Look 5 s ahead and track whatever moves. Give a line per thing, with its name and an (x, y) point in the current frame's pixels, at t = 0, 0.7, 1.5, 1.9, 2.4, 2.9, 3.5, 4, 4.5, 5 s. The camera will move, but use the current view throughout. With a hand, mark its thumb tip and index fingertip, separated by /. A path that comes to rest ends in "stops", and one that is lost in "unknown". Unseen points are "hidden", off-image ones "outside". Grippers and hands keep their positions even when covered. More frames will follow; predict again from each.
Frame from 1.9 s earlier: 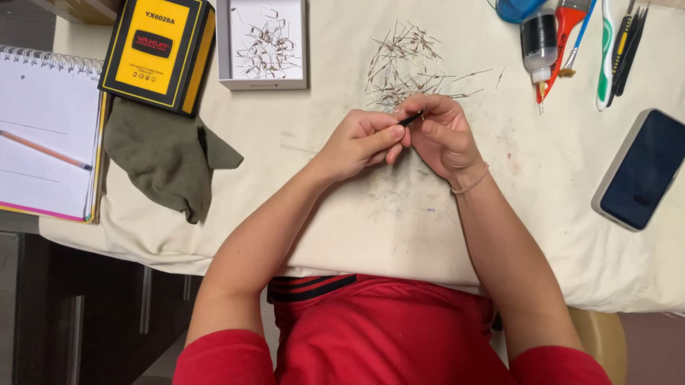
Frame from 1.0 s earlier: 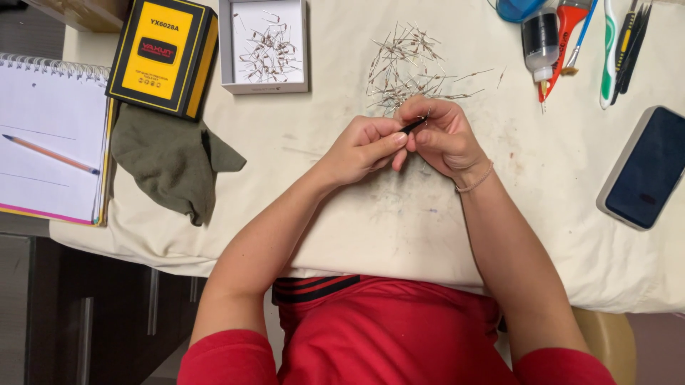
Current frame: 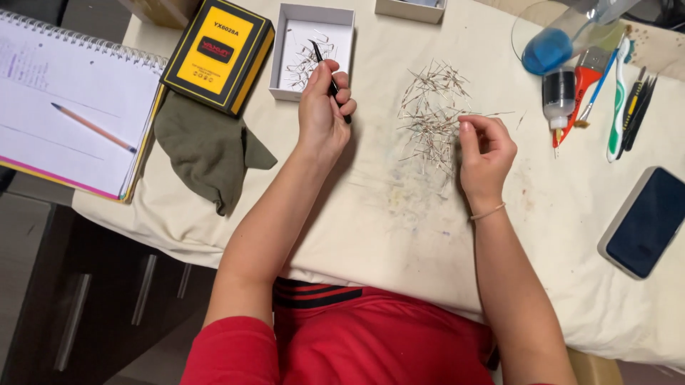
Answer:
black curved tweezers: (331, 82) (398, 105) (410, 124) (414, 131) (422, 136) (425, 140) (421, 135) (420, 133) (420, 133) (431, 150)
small wire-lead diode: hidden hidden (465, 118) (474, 128) (453, 126) (452, 133) (449, 130) (446, 131) (444, 132) (456, 147)
left hand: (324, 64)/(333, 67) (408, 109)/(412, 109) (418, 130)/(426, 125) (421, 136)/(430, 129) (426, 140)/(438, 139) (430, 142)/(444, 141) (425, 139)/(435, 137) (422, 137)/(432, 138) (422, 135)/(432, 138) (431, 155)/(439, 157)
right hand: (467, 124)/(461, 121) (450, 129)/(451, 128) (477, 120)/(476, 122) (488, 127)/(499, 131) (458, 135)/(468, 137) (440, 143)/(441, 140) (449, 139)/(450, 137) (447, 141)/(450, 138) (439, 144)/(443, 141) (453, 154)/(454, 134)

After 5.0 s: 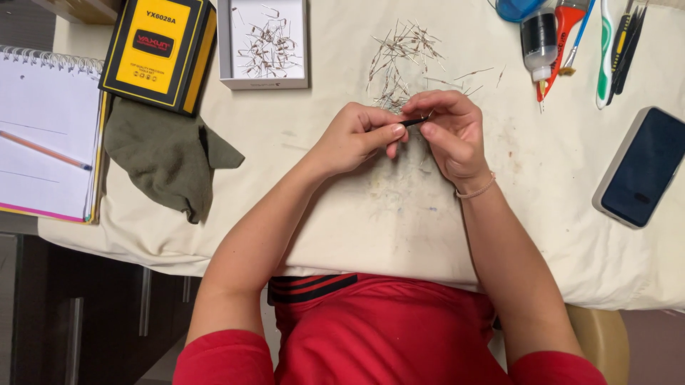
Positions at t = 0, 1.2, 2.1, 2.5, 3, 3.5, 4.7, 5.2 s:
black curved tweezers: (404, 124) (402, 124) (406, 127) (407, 129) (369, 82) (293, 68) (349, 81) (375, 83)
small wire-lead diode: (429, 117) (427, 114) (432, 120) (434, 122) (388, 56) (267, 15) hidden hidden
left hand: (403, 130)/(413, 130) (402, 129)/(412, 136) (402, 131)/(418, 131) (404, 133)/(419, 133) (370, 87)/(382, 84) (284, 46)/(298, 41) (353, 69)/(364, 73) (379, 91)/(387, 85)
right hand: (426, 125)/(425, 103) (405, 138)/(408, 99) (409, 135)/(405, 111) (412, 139)/(405, 120) (419, 123)/(414, 82) (425, 109)/(420, 98) (429, 99)/(429, 100) (446, 89)/(449, 93)

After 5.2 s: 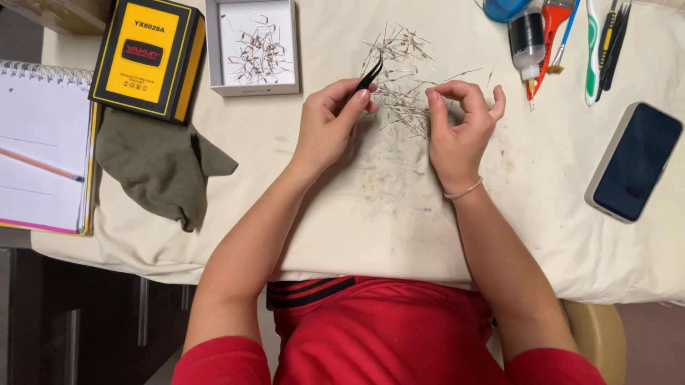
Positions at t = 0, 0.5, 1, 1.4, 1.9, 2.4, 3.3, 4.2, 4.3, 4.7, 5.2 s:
black curved tweezers: (362, 86) (362, 89) (375, 107) (381, 112) (382, 113) (394, 126) (395, 132) (395, 138) (396, 139) (398, 141) (377, 103)
small wire-lead diode: hidden (404, 108) (432, 79) (418, 92) (412, 99) (419, 118) (422, 124) (423, 131) (424, 132) (426, 135) (403, 80)
left hand: (366, 93)/(374, 87) (367, 92)/(378, 85) (380, 110)/(387, 99) (384, 119)/(395, 109) (381, 118)/(392, 117) (391, 134)/(402, 131) (394, 138)/(406, 133) (398, 144)/(409, 138) (398, 146)/(409, 140) (400, 148)/(411, 145) (380, 109)/(387, 97)
right hand: (432, 89)/(436, 93) (411, 110)/(410, 108) (432, 92)/(429, 91) (422, 103)/(419, 103) (412, 109)/(410, 109) (425, 128)/(411, 107) (408, 139)/(412, 112) (404, 148)/(409, 120) (405, 148)/(410, 120) (405, 155)/(406, 129) (405, 148)/(407, 88)

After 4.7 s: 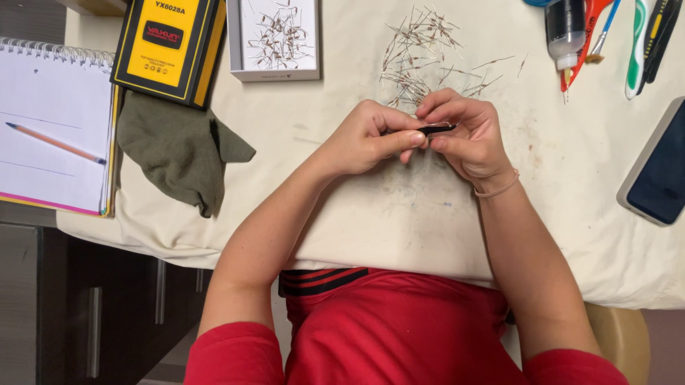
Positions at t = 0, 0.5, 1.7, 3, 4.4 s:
black curved tweezers: (421, 130) (401, 90) (296, 51) (402, 104) (403, 107)
small wire-lead diode: (451, 125) (430, 66) hidden hidden hidden
left hand: (423, 138)/(435, 135) (404, 97)/(412, 84) (275, 31)/(305, 23) (407, 110)/(414, 98) (402, 115)/(412, 111)
right hand: (427, 146)/(430, 118) (429, 139)/(434, 75) (435, 100)/(442, 87) (440, 95)/(439, 91) (429, 106)/(426, 104)

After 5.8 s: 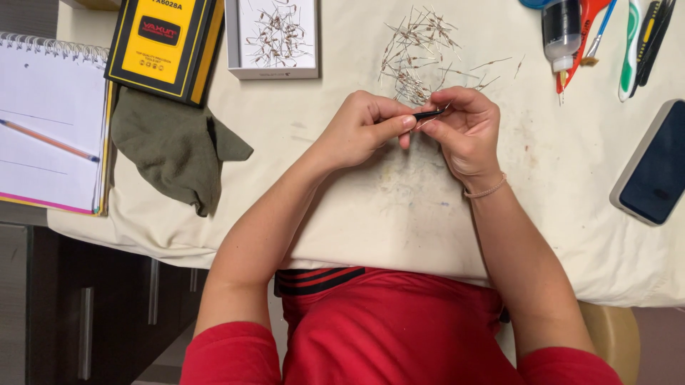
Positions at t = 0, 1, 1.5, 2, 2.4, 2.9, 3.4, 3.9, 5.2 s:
black curved tweezers: (415, 117) (417, 123) (405, 87) (304, 48) (295, 48) (318, 54) (400, 95) (405, 102) (410, 116)
small wire-lead diode: (444, 109) (445, 117) (432, 64) outside hidden hidden hidden hidden hidden
small wire-lead diode: hidden hidden hidden hidden hidden hidden (452, 80) (439, 89) (445, 110)
left hand: (409, 121)/(423, 120) (413, 129)/(427, 127) (405, 95)/(415, 85) (303, 31)/(314, 32) (280, 23)/(294, 24) (310, 26)/(328, 34) (403, 101)/(413, 87) (405, 108)/(415, 101) (410, 123)/(420, 119)
right hand: (423, 125)/(436, 95) (420, 134)/(422, 111) (421, 127)/(421, 88) (428, 105)/(429, 91) (433, 104)/(433, 91) (436, 99)/(433, 103) (453, 89)/(450, 79) (432, 99)/(434, 97) (436, 119)/(438, 98)

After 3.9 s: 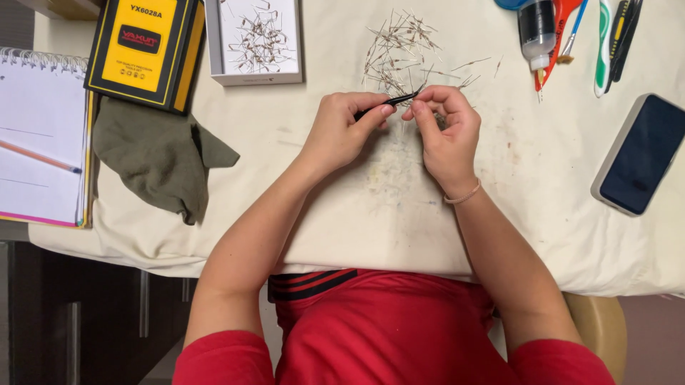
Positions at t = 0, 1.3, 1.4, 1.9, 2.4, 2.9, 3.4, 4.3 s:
black curved tweezers: (387, 103) (393, 117) (394, 117) (394, 119) (394, 122) (395, 123) (397, 126) (304, 50)
small wire-lead diode: (421, 89) (427, 110) (428, 110) (426, 114) (427, 117) (429, 120) (429, 123) (298, 2)
left hand: (388, 108)/(398, 101) (394, 123)/(403, 119) (395, 124)/(404, 120) (396, 126)/(405, 123) (397, 128)/(407, 124) (399, 129)/(411, 122) (399, 134)/(411, 126) (309, 55)/(323, 50)
right hand: (414, 99)/(416, 97) (419, 119)/(421, 98) (418, 120)/(421, 98) (411, 130)/(418, 102) (406, 130)/(422, 104) (405, 136)/(415, 100) (407, 137)/(411, 118) (406, 129)/(406, 93)

